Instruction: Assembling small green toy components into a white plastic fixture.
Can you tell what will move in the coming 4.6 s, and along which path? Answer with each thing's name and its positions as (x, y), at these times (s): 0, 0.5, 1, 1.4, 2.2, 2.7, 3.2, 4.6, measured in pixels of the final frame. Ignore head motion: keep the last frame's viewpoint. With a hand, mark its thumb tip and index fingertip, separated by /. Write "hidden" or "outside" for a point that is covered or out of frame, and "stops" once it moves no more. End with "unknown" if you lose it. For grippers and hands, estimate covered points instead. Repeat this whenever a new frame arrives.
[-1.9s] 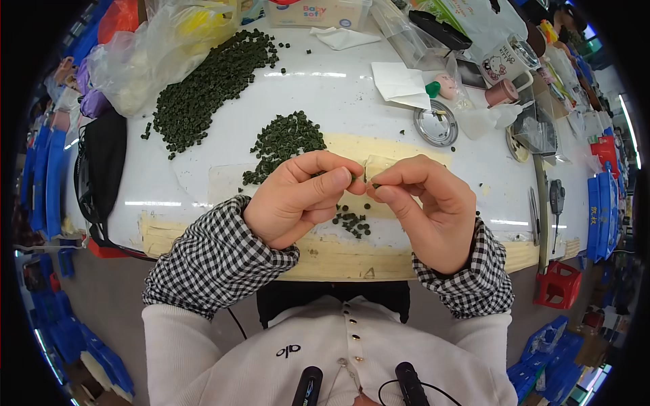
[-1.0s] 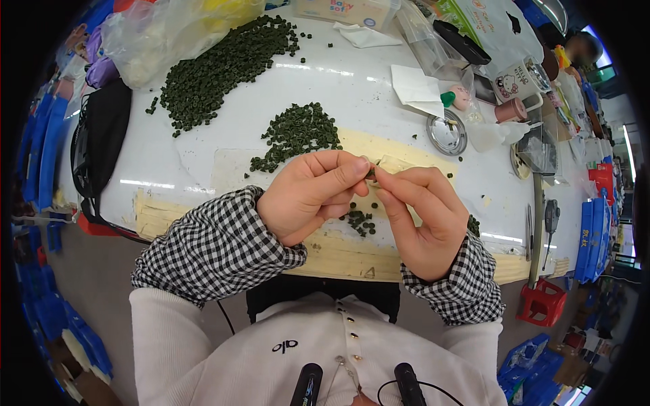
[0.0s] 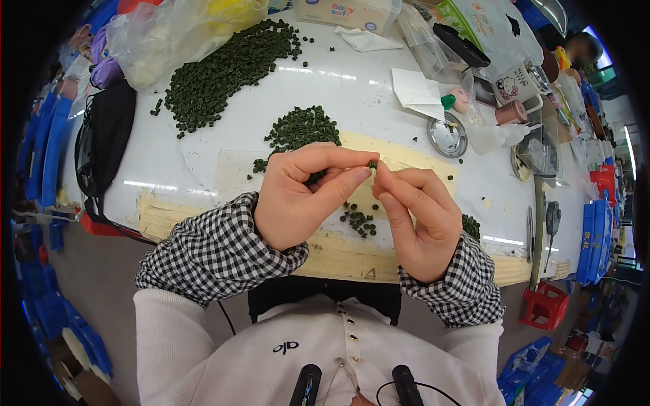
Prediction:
thin needle tool with tan handle: hidden hidden hidden hidden (416, 173) (414, 173) (437, 197) (417, 171)
small green toy component: (373, 164) (372, 163) (373, 167) (371, 168) (370, 165) (374, 173) (384, 197) (378, 184)
handful of green toy parts: (316, 177) (311, 173) (310, 178) (309, 183) (309, 175) (313, 180) (326, 195) (318, 187)
left hand: (358, 179)/(370, 160) (353, 176)/(364, 157) (355, 178)/(368, 161) (355, 179)/(368, 162) (353, 176)/(364, 160) (357, 184)/(368, 169) (367, 204)/(379, 191) (362, 195)/(373, 180)
right hand: (385, 197)/(378, 165) (387, 197)/(379, 165) (386, 198)/(379, 166) (383, 201)/(375, 168) (426, 180)/(431, 173) (423, 180)/(427, 175) (449, 193)/(445, 184) (432, 177)/(437, 162)

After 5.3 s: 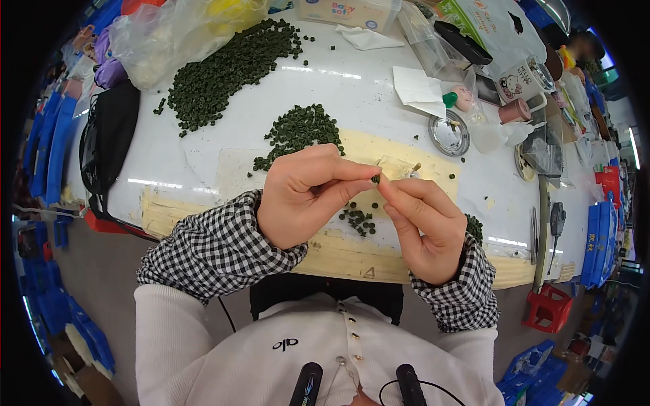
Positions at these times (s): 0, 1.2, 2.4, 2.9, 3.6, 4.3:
small green toy component: (376, 179) (379, 182) (378, 184) (380, 198) (379, 209) (382, 190)
left hand: (359, 187)/(374, 171) (362, 191)/(376, 174) (360, 192)/(375, 176) (364, 205)/(369, 189) (370, 214)/(375, 201) (368, 197)/(373, 185)
right hand: (391, 210)/(381, 177) (389, 206)/(388, 175) (388, 212)/(385, 183) (388, 208)/(389, 193) (388, 214)/(387, 204) (391, 205)/(392, 187)

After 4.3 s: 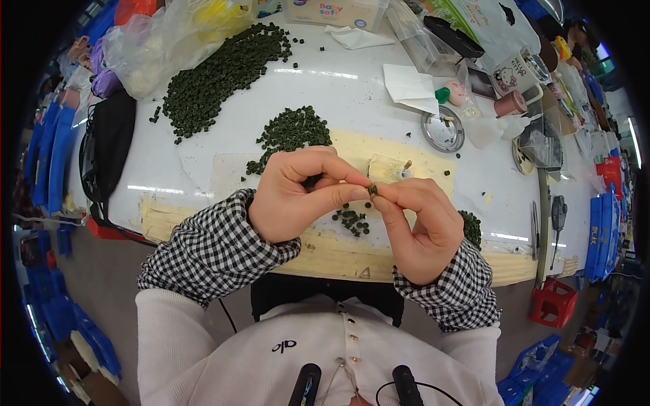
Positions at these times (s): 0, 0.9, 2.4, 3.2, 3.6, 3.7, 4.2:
small green toy component: (372, 190) (370, 181) (372, 184) (439, 209) hidden hidden hidden
left hand: (358, 197)/(362, 185) (352, 189)/(361, 175) (356, 194)/(364, 183) (318, 132)/(336, 129) (320, 126)/(344, 131) (322, 127)/(344, 130) (347, 130)/(368, 128)
right hand: (382, 205)/(381, 187) (379, 208)/(377, 180) (398, 201)/(398, 175) (439, 221)/(442, 216) (437, 221)/(442, 219) (437, 222)/(443, 220) (422, 188)/(424, 175)

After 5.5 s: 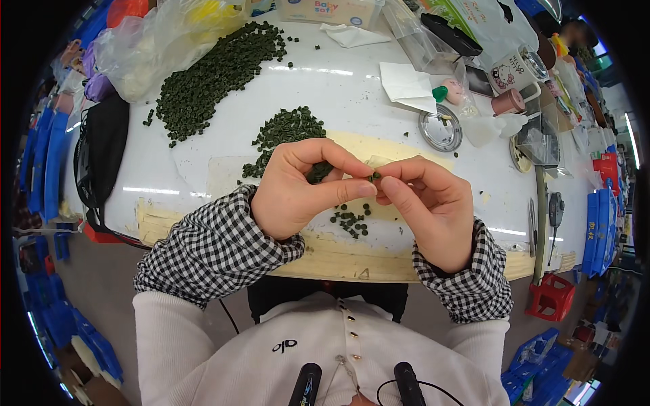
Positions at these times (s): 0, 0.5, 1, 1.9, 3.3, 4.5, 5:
thin needle tool with tan handle: (406, 166) (406, 166) (406, 166) (406, 166) (406, 166) (406, 166) (427, 157)
small green toy component: (375, 178) (369, 166) (367, 169) (368, 162) (368, 163) (367, 163) (369, 172)
handful of green toy parts: (319, 172) (311, 166) (308, 167) (312, 161) (306, 164) (308, 162) (311, 169)
left hand: (362, 193)/(358, 177) (354, 183)/(357, 168) (354, 183)/(358, 168) (355, 174)/(360, 160) (350, 176)/(356, 161) (351, 177)/(356, 162) (356, 186)/(361, 170)
right hand: (388, 189)/(379, 174) (393, 187)/(374, 167) (392, 192)/(373, 171) (391, 192)/(376, 165) (390, 191)/(374, 162) (433, 164)/(435, 149) (444, 162)/(447, 153)

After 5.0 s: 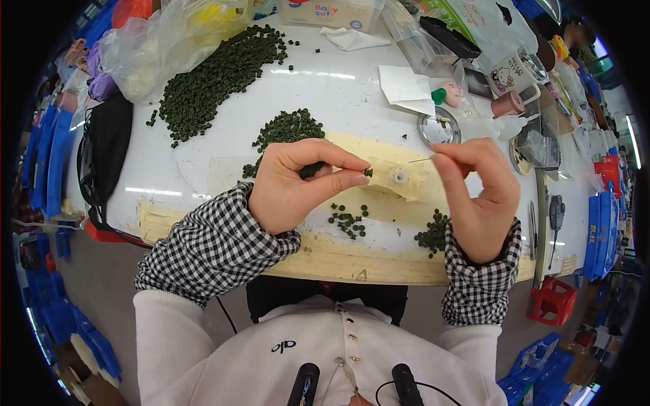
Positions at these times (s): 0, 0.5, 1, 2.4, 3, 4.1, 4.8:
thin needle tool with tan handle: (425, 158) (407, 190) (404, 190) (405, 168) stops
small green toy component: (368, 173) (377, 194) (377, 193) (370, 184) (371, 188) (371, 188) (371, 177)
handful of green toy parts: (311, 170) (322, 183) (322, 182) (318, 173) (320, 176) (321, 175) (314, 173)
left hand: (354, 186)/(360, 171) (361, 204)/(368, 190) (363, 204)/(369, 189) (358, 195)/(352, 180) (358, 198)/(354, 187) (357, 197)/(356, 185) (352, 189)/(357, 174)
right hand: (442, 163)/(445, 154) (415, 185)/(412, 177) (412, 185)/(411, 178) (390, 202)/(382, 180) stops

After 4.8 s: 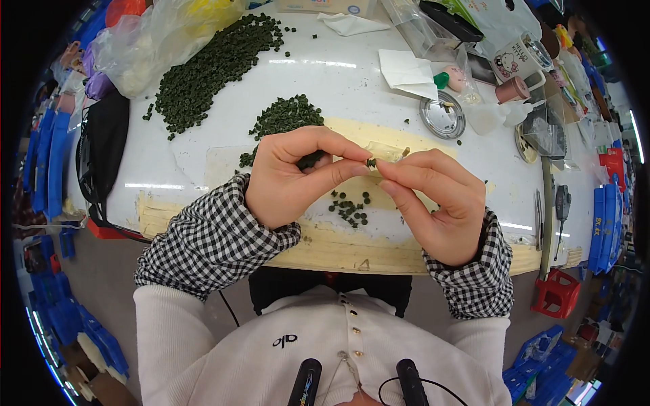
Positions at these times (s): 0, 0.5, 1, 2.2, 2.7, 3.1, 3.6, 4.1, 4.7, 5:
small green toy component: hidden hidden hidden hidden hidden (382, 171) (369, 172) (363, 159) stops
handful of green toy parts: (311, 159) (323, 176) (322, 162) hidden hidden (325, 155) (319, 164) (317, 156) (293, 162) (294, 160)
left hand: (351, 175)/(356, 159) (352, 206)/(350, 198) (336, 149)/(352, 143) (341, 136)/(364, 138) (346, 152)/(363, 145) (350, 163)/(361, 151) (353, 180)/(359, 164) (344, 164)/(352, 154) (350, 171)/(359, 147) (348, 169)/(355, 149)
right hand: (392, 186)/(386, 164) (460, 190)/(462, 184) (446, 204)/(450, 201) (410, 173)/(402, 154) (399, 180)/(388, 160) (392, 182)/(386, 164) (381, 185)/(379, 167) (380, 187)/(371, 162) stops

